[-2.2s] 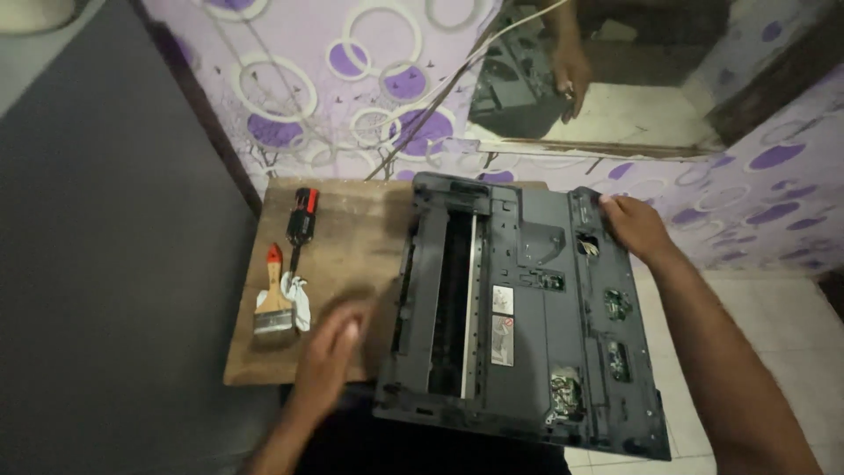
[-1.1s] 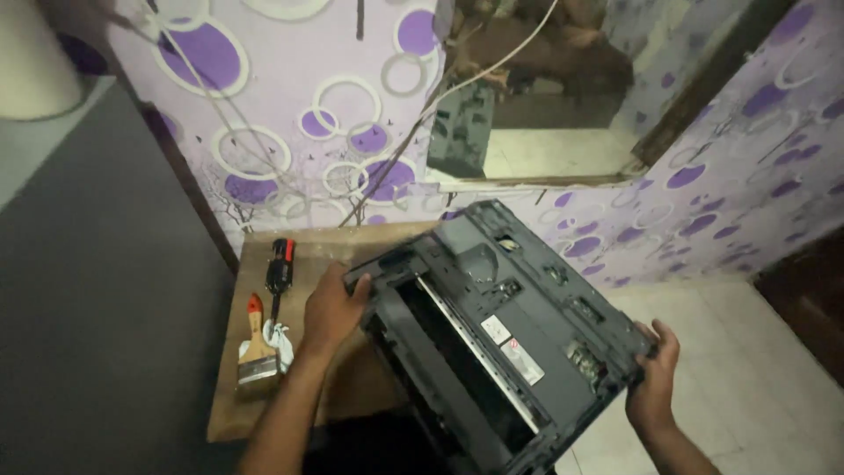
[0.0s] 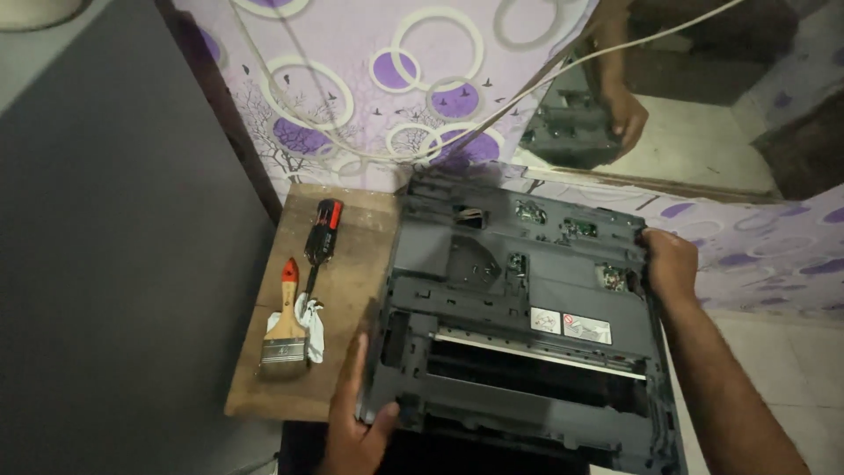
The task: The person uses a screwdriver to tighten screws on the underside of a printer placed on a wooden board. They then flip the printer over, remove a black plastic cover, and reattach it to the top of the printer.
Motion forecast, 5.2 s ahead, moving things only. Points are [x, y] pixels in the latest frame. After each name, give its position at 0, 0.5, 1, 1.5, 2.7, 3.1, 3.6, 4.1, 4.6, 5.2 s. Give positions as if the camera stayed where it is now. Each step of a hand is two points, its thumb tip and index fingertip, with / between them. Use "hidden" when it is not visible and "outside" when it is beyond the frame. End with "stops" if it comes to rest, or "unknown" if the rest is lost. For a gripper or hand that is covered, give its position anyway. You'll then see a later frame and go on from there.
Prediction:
dark gray printer: [525, 321] [522, 320] [488, 299] [484, 299] [498, 297] stops
left hand: [396, 400]/[361, 334] [406, 420]/[379, 359] [375, 400]/[353, 342] [370, 400]/[350, 340] [443, 249]/[444, 249] [430, 247]/[436, 250] [446, 255]/[448, 255] [449, 250]/[439, 257] [447, 258]/[453, 262] [449, 254]/[438, 264]
right hand: [646, 236]/[638, 231] [649, 245]/[640, 238] [623, 226]/[616, 220] [620, 216]/[613, 211] [617, 219]/[611, 214] [616, 222]/[611, 227] [628, 229]/[623, 230] [623, 237]/[619, 230] [623, 233]/[618, 233] [625, 227]/[621, 234]

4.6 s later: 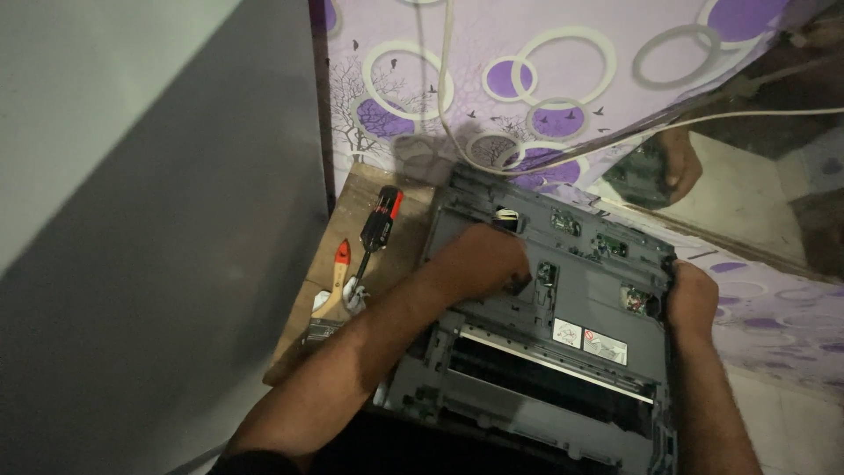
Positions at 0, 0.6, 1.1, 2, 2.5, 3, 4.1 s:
black and red screwdriver: [378, 224] [378, 224] [378, 224] [378, 224] [378, 218] [345, 273] outside
left hand: [505, 277]/[510, 283] [513, 276]/[501, 284] [469, 263]/[472, 259] [359, 231]/[356, 231] [395, 238]/[372, 234] [364, 316]/[351, 323] outside
right hand: [671, 282]/[665, 281] [673, 277]/[667, 282] [671, 271]/[663, 274] [725, 336]/[721, 318] unknown

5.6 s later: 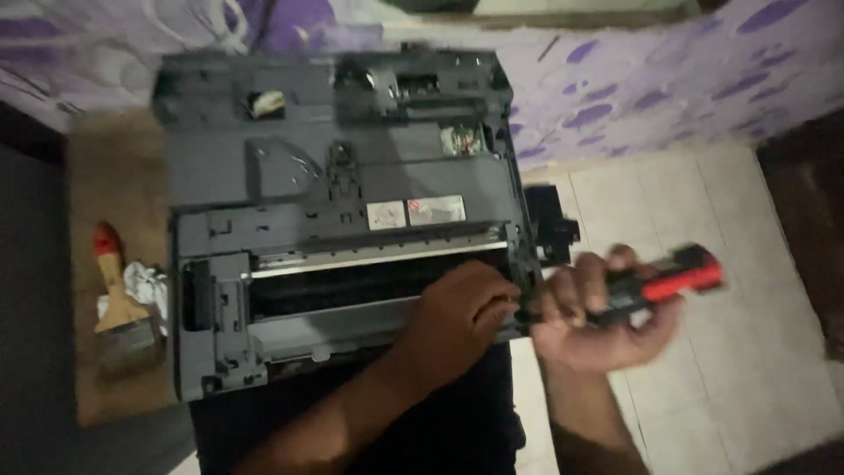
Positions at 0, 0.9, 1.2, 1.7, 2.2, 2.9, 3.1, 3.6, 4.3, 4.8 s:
black and red screwdriver: [630, 292] [695, 349] [669, 356] [644, 310] [630, 320] [619, 326] [600, 324] [609, 329] [610, 334] [624, 337]
left hand: [519, 300]/[521, 293] [530, 326]/[516, 320] [524, 325]/[524, 311] [490, 300]/[522, 294] [550, 337]/[540, 314] [557, 350]/[559, 313] [552, 337]/[532, 321] [554, 341]/[535, 328] [564, 343]/[558, 318] [556, 341]/[542, 330]
right hand: [679, 304]/[624, 268] [727, 393]/[647, 321] [681, 395]/[616, 326] [663, 338]/[602, 288] [629, 356]/[591, 297] [573, 347]/[617, 284] [614, 368]/[630, 303] [617, 377]/[612, 322] [615, 389]/[605, 304] [595, 361]/[640, 317]

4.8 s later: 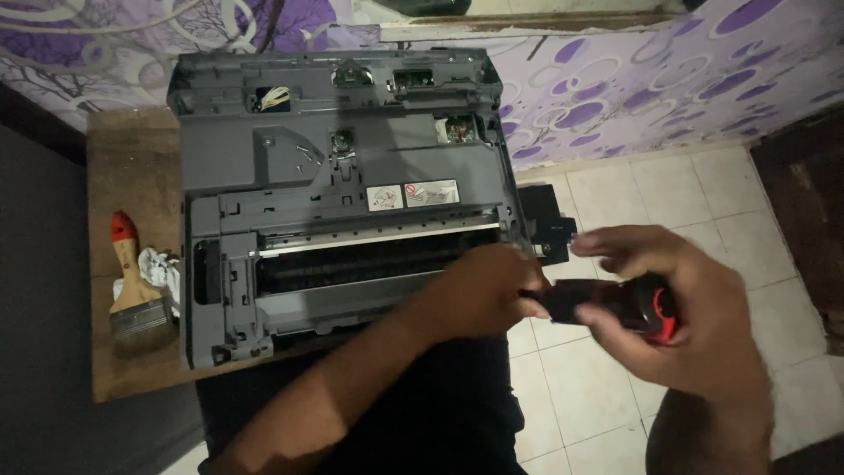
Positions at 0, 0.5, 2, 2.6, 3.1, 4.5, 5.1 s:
black and red screwdriver: [607, 303] [594, 293] [594, 310] [594, 294] [624, 228] [429, 265] [319, 362]
left hand: [547, 315]/[534, 308] [544, 314]/[526, 300] [542, 324]/[523, 309] [533, 311]/[518, 300] [269, 177]/[299, 161] [215, 322]/[211, 326] [263, 379]/[250, 356]
right hand: [578, 321]/[614, 275] [573, 323]/[596, 255] [576, 330]/[580, 289] [545, 312]/[540, 276] [612, 234]/[618, 203] [415, 292]/[426, 241] [283, 383]/[310, 317]

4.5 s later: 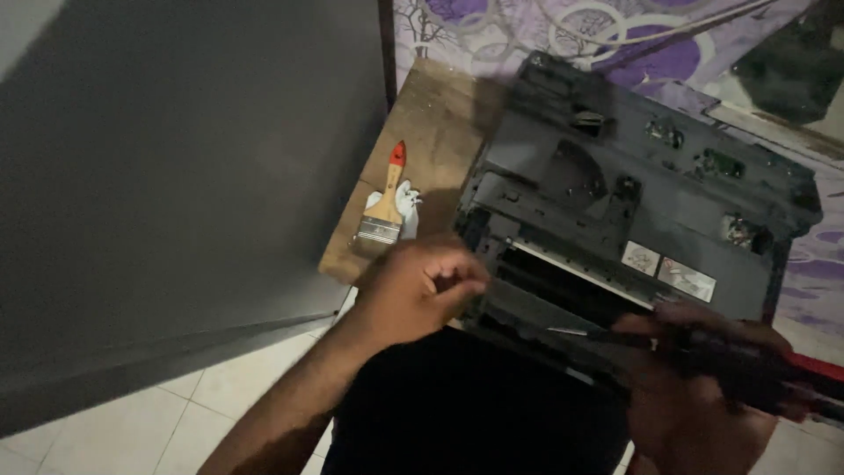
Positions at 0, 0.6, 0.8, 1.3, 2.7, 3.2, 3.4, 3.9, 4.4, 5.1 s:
black and red screwdriver: [732, 362] [649, 397] [642, 419] [650, 420] [636, 433] [563, 438] [546, 409] [547, 335] [534, 318] [514, 317]
left hand: [483, 282]/[482, 284] [483, 347]/[483, 322] [487, 347]/[490, 330] [497, 361]/[512, 344] [498, 368]/[511, 357] [482, 335]/[486, 344] [471, 327]/[491, 327] [481, 329]/[484, 305] [427, 286]/[450, 279] [486, 325]/[481, 300]
right hand: [706, 377]/[732, 336] [591, 389]/[650, 353] [584, 417]/[641, 374] [583, 407]/[636, 374] [567, 416]/[619, 386] [493, 427]/[500, 389] [483, 407]/[486, 369] [470, 347]/[477, 318] [470, 335]/[476, 306] [450, 333]/[470, 289]

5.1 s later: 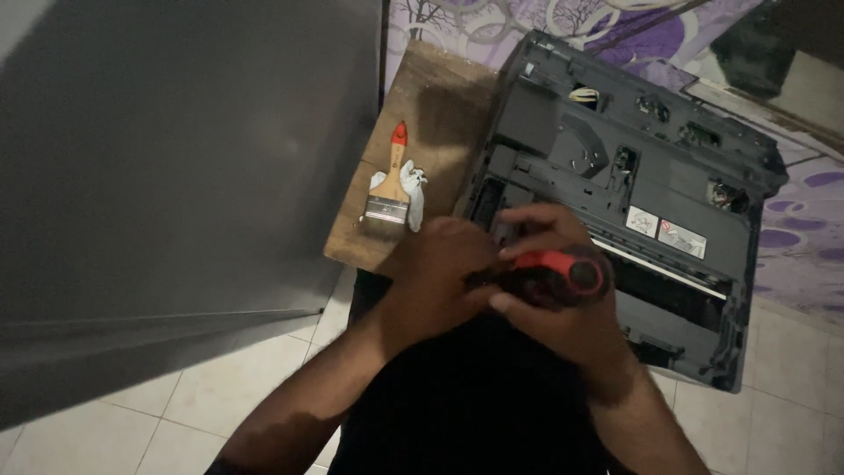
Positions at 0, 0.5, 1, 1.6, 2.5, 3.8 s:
black and red screwdriver: [547, 277] [549, 269] [547, 270] [549, 267] [541, 264] [517, 291]
left hand: [512, 292]/[504, 269] [505, 293]/[519, 268] [506, 294]/[516, 266] [530, 287]/[538, 272] [511, 288]/[522, 266] [479, 280]/[482, 287]
right hand: [492, 293]/[510, 249] [518, 308]/[540, 238] [542, 287]/[532, 240] [520, 302]/[544, 251] [524, 290]/[562, 257] [524, 328]/[534, 297]

